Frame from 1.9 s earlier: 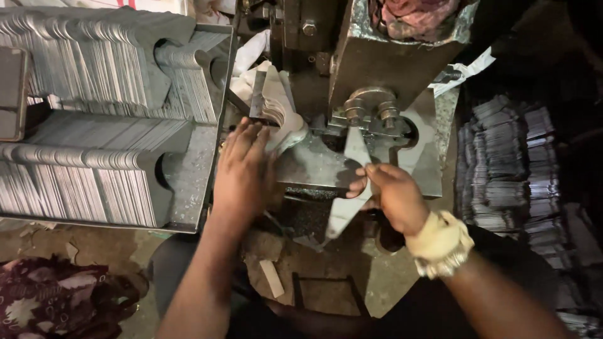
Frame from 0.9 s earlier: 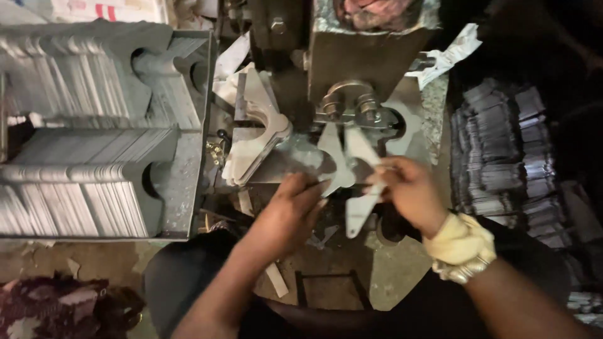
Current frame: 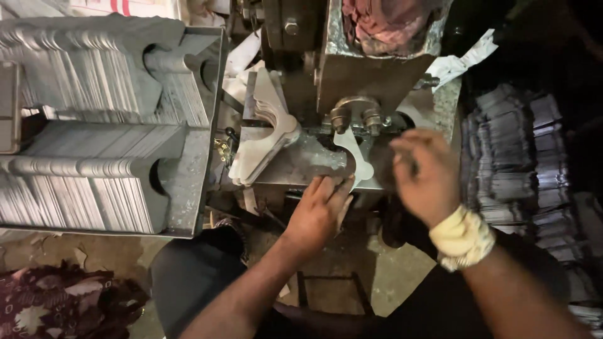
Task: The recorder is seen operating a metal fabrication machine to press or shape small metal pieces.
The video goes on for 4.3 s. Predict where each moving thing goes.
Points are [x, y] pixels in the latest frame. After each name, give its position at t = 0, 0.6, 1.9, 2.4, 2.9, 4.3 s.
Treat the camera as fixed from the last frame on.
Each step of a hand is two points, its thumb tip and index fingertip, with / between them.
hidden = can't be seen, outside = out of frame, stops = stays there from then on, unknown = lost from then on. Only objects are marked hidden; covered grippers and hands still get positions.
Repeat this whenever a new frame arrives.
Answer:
notched flat metal plate: [399, 155] [415, 133] hidden hidden hidden hidden
notched flat metal plate: [360, 168] [355, 188] [435, 161] [415, 129] [422, 131] [422, 131]
notched flat metal plate: [285, 126] [285, 126] [361, 168] [357, 164] [356, 160] [366, 181]
notched flat metal plate: hidden hidden [286, 124] [286, 124] [286, 124] [348, 175]
left hand: [349, 201]/[352, 175] [275, 179]/[271, 150] [347, 202]/[350, 177] [346, 197]/[348, 171] [346, 207]/[353, 184] [328, 213]/[334, 187]
right hand: [397, 156]/[396, 141] [354, 187]/[348, 191] [434, 148]/[427, 147] [424, 115]/[424, 107] [363, 193]/[351, 166] [375, 169]/[369, 168]

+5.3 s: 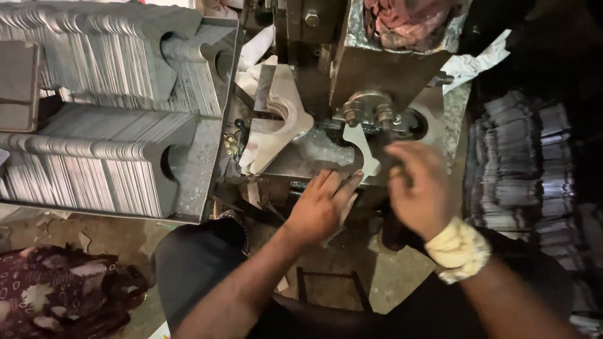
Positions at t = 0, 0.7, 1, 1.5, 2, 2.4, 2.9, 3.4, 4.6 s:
notched flat metal plate: [368, 164] [362, 166] [355, 161] [351, 164] [447, 163] [446, 146] [426, 122] stops
notched flat metal plate: [298, 121] [298, 121] [298, 121] [342, 161] [367, 183] [367, 167] [369, 165] [351, 172] [362, 167]
left hand: [353, 199]/[359, 172] [278, 148]/[271, 121] [280, 149]/[276, 123] [317, 202]/[330, 176] [343, 219]/[354, 193] [347, 201]/[353, 180] [353, 195]/[355, 169] [340, 208]/[341, 188] [277, 156]/[279, 133]
right hand: [398, 171]/[394, 147] [368, 155]/[357, 159] [364, 145]/[353, 150] [366, 157]/[358, 161] [454, 148]/[445, 146] [453, 130]/[449, 127] [432, 132]/[433, 123] [359, 199]/[348, 179] [369, 157]/[361, 159]

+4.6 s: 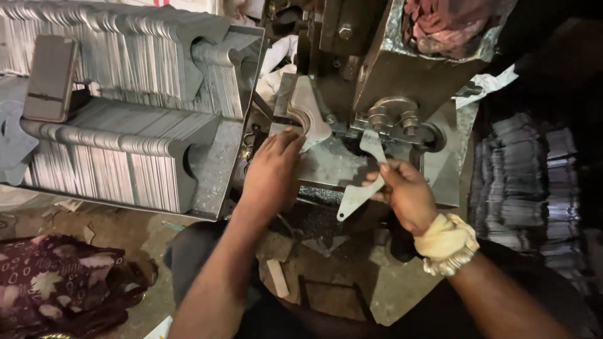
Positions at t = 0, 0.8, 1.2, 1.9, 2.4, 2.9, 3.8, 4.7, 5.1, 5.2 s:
notched flat metal plate: [379, 175] [465, 165] [450, 152] hidden hidden [446, 152] hidden hidden hidden hidden
notched flat metal plate: [317, 128] [383, 183] [385, 172] [370, 184] [357, 193] [373, 185] [463, 184] [455, 152] stops
notched flat metal plate: hidden [309, 132] [309, 132] [309, 132] [309, 132] [309, 132] [377, 181] [379, 176] [377, 205] [382, 196]
left hand: [298, 159]/[303, 137] [362, 226]/[378, 195] [362, 215]/[376, 189] [386, 204]/[389, 180] [324, 215]/[318, 187] [297, 169]/[296, 145] [366, 214]/[370, 191] [368, 221]/[377, 199] [314, 186]/[313, 157] [300, 169]/[297, 144]
right hand: [386, 165]/[378, 168] [476, 151]/[470, 153] [463, 127]/[460, 125] unknown

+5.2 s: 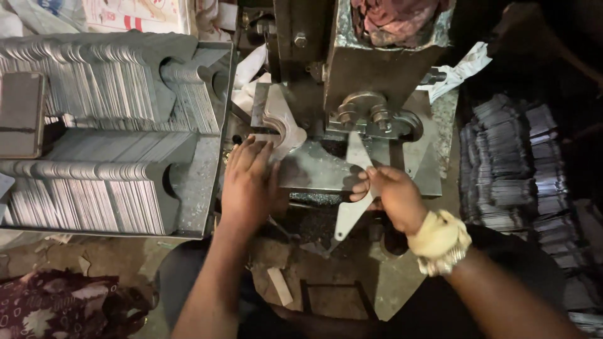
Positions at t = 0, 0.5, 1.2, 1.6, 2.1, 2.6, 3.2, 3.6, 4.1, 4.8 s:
notched flat metal plate: [366, 185] [359, 175] [438, 160] [421, 139] [421, 129] [421, 129] [421, 129] [421, 129] hidden hidden
notched flat metal plate: [293, 135] [293, 135] [363, 168] [361, 169] [357, 162] [363, 182] [356, 172] [365, 178] [446, 142] [445, 141]
notched flat metal plate: hidden hidden [290, 133] [290, 133] [290, 133] [290, 133] [290, 133] [290, 133] [352, 178] [364, 178]
left hand: [278, 165]/[272, 141] [283, 163]/[281, 142] [348, 204]/[352, 179] [347, 203]/[351, 177] [348, 205]/[353, 181] [276, 163]/[269, 137] [273, 162]/[275, 140] [267, 171]/[271, 142] [327, 217]/[344, 193] [345, 223]/[360, 192]
right hand: [367, 170]/[358, 177] [361, 155]/[351, 162] [446, 147]/[442, 144] [425, 120]/[429, 113] [364, 190]/[355, 164] [362, 171]/[352, 179] [358, 155]/[348, 162] [374, 168]/[365, 167] [457, 134]/[449, 134] [459, 133]/[452, 131]

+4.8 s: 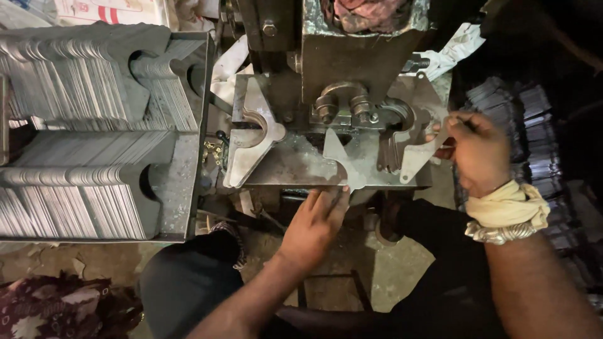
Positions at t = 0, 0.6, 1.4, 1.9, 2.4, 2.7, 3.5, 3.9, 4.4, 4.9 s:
notched flat metal plate: [437, 130] [433, 132] [412, 124] [412, 124] [412, 124] [412, 124] [412, 124] hidden hidden hidden
notched flat metal plate: [351, 174] [349, 168] [339, 161] [314, 220] [332, 197] [344, 178] [339, 162] [437, 130] [410, 112] [388, 118]
metal-framed stool: [332, 305] [332, 305] [332, 305] [332, 305] [332, 305] [332, 305] [332, 305] [332, 305] [332, 305] [312, 309]
left hand: [332, 224]/[346, 190] [327, 207]/[341, 176] [337, 209]/[338, 187] [294, 191]/[295, 192] [248, 169]/[252, 163] [235, 168]/[247, 176] [261, 182]/[260, 187] [254, 179]/[260, 190] [264, 192]/[263, 198] outside
right hand: [451, 121]/[444, 119] [448, 116]/[440, 114] [355, 200]/[336, 177] [312, 268]/[312, 209] [338, 209]/[332, 197] [346, 160]/[337, 165] [340, 150]/[336, 155] [436, 117]/[433, 119] [419, 97]/[426, 84] [303, 299]/[304, 282]

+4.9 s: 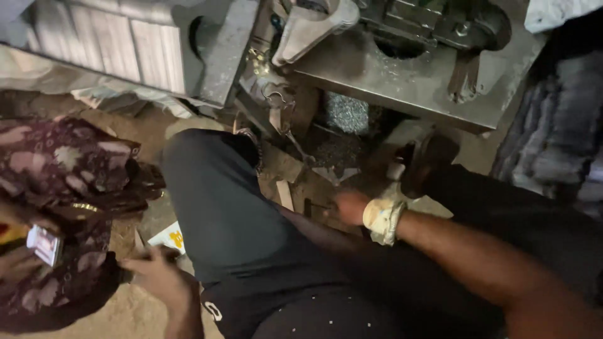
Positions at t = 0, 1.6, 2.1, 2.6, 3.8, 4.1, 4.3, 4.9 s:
notched flat metal plate: [334, 19] [334, 19] [334, 19] [334, 19] [334, 19] [334, 19] [334, 19] [415, 88]
metal-framed stool: [325, 226] [307, 207] [321, 214] [301, 200] [347, 199] stops
right hand: [324, 212]/[328, 200] [312, 220]/[316, 221] [327, 223]/[329, 222] [297, 199]/[304, 193] [531, 34]/[554, 55] [521, 40]/[533, 70] [523, 34]/[529, 66] [483, 73]/[525, 51]

